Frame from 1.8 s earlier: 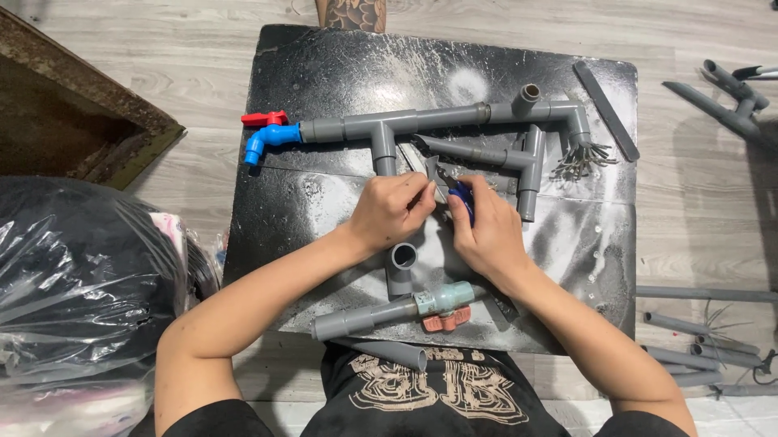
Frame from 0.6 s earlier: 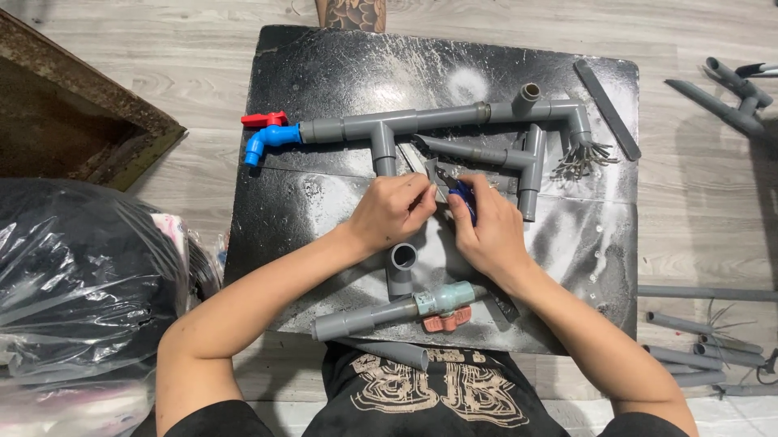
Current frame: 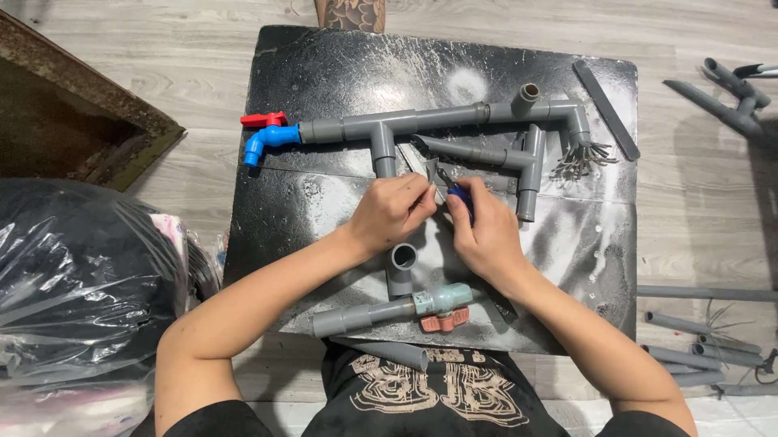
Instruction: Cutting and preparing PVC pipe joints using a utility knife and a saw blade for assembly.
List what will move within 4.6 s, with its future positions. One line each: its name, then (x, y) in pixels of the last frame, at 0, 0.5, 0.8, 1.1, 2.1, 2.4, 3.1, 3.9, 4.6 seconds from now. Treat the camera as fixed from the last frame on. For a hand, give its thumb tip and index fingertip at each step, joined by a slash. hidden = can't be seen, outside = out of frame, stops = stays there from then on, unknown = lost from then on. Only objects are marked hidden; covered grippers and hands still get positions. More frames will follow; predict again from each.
blue-handled cutting pliers: (457, 193) (457, 192) (456, 192) (458, 191) (459, 190) (458, 191) (459, 192) (468, 195) (484, 185)
left hand: (437, 184)/(420, 203) (438, 184)/(419, 203) (437, 185)/(419, 204) (432, 180)/(414, 200) (437, 184)/(418, 204) (436, 185)/(420, 204) (436, 184)/(419, 204) (425, 173)/(428, 198) (433, 172)/(429, 188)
right hand: (452, 196)/(454, 187) (451, 196)/(455, 187) (451, 196)/(455, 191) (451, 198)/(455, 189) (454, 196)/(454, 186) (455, 195)/(452, 188) (453, 193)/(452, 191) (455, 194)/(462, 170) (480, 188)/(473, 161)

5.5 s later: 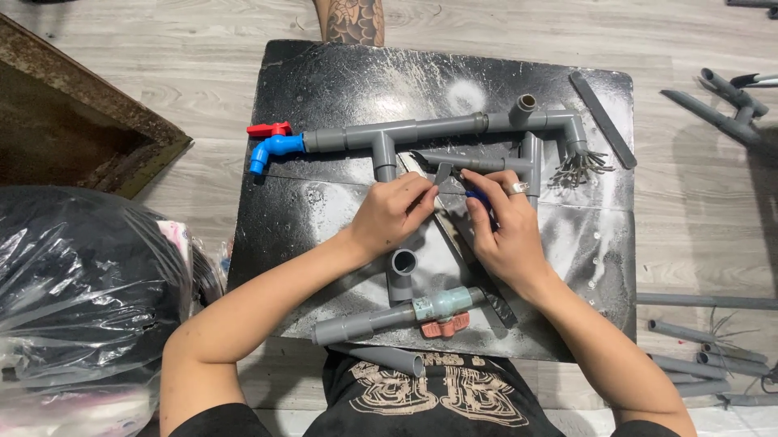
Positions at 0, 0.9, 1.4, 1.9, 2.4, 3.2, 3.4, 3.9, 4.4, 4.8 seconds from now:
right hand: (470, 196)/(461, 170) (469, 197)/(463, 178) (470, 197)/(463, 182) (466, 201)/(458, 186) (465, 201)/(455, 186) (465, 200)/(456, 186) (467, 199)/(456, 185) (459, 204)/(455, 192) (461, 202)/(461, 201) (466, 196)/(464, 199)

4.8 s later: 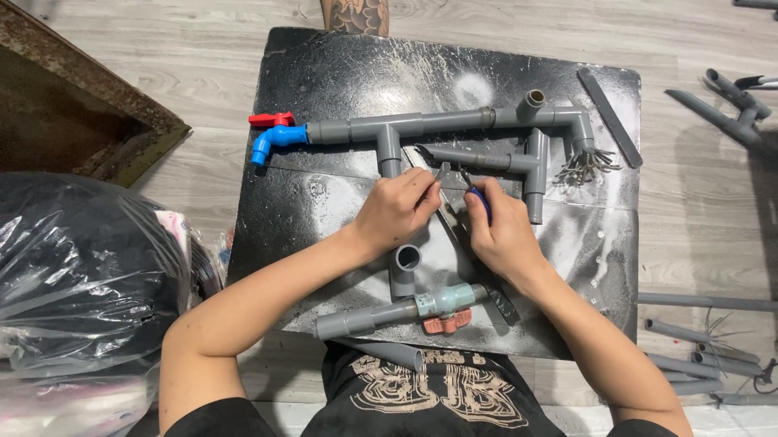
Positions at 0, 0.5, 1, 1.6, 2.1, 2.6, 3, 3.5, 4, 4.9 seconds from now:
blue-handled cutting pliers: (475, 192) (475, 192) (473, 193) (471, 192) (472, 194) (478, 204) (480, 208) stops
small gray PVC piece: (444, 170) (447, 174) (447, 175) (445, 171) (432, 162) (460, 198) (462, 197) (481, 187) (493, 193) (524, 164)
short gray PVC pipe with a slanted end: (388, 353) (388, 353) (388, 353) (388, 353) (388, 353) (388, 353) (388, 353) (403, 364) (417, 375) (464, 210)
left hand: (440, 180)/(429, 196) (442, 184)/(432, 196) (440, 184)/(432, 195) (439, 180)/(431, 194) (434, 172)/(431, 198) (452, 199)/(441, 214) (438, 185)/(450, 183) (399, 370)/(406, 355) (399, 387)/(415, 360) (455, 218)/(463, 201)
right hand: (471, 193)/(468, 195) (469, 196)/(467, 190) (467, 198)/(464, 190) (469, 195)/(464, 197) (468, 198)/(471, 177) (474, 198)/(476, 178) (474, 197)/(476, 197) (495, 197)/(496, 183) (506, 202)/(505, 170) (521, 177)/(535, 163)

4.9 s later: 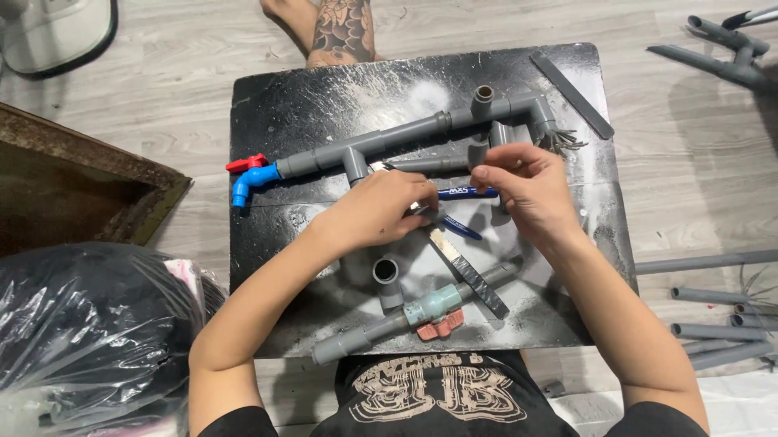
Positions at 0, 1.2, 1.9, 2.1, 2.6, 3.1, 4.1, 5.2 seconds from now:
blue-handled cutting pliers: (453, 208) (453, 208) (441, 207) (444, 207) (464, 192) (443, 207) stops
small gray PVC piece: (478, 158) (428, 209) (376, 155) (374, 157) (384, 163) (399, 179) stops
short gray PVC pipe with a slanted end: (423, 212) (363, 213) stops
left hand: (422, 221)/(428, 203) (422, 219)/(419, 200) (374, 160)/(367, 142) (368, 153)/(367, 139) (377, 163)/(373, 148) (388, 178)/(387, 169) (391, 180)/(390, 173) (393, 182)/(390, 179)
right hand: (476, 171)/(488, 155) (433, 222)/(434, 209) (453, 230)/(460, 215) (461, 231)/(461, 199) (453, 196)/(456, 179) (434, 211)/(433, 195) stops

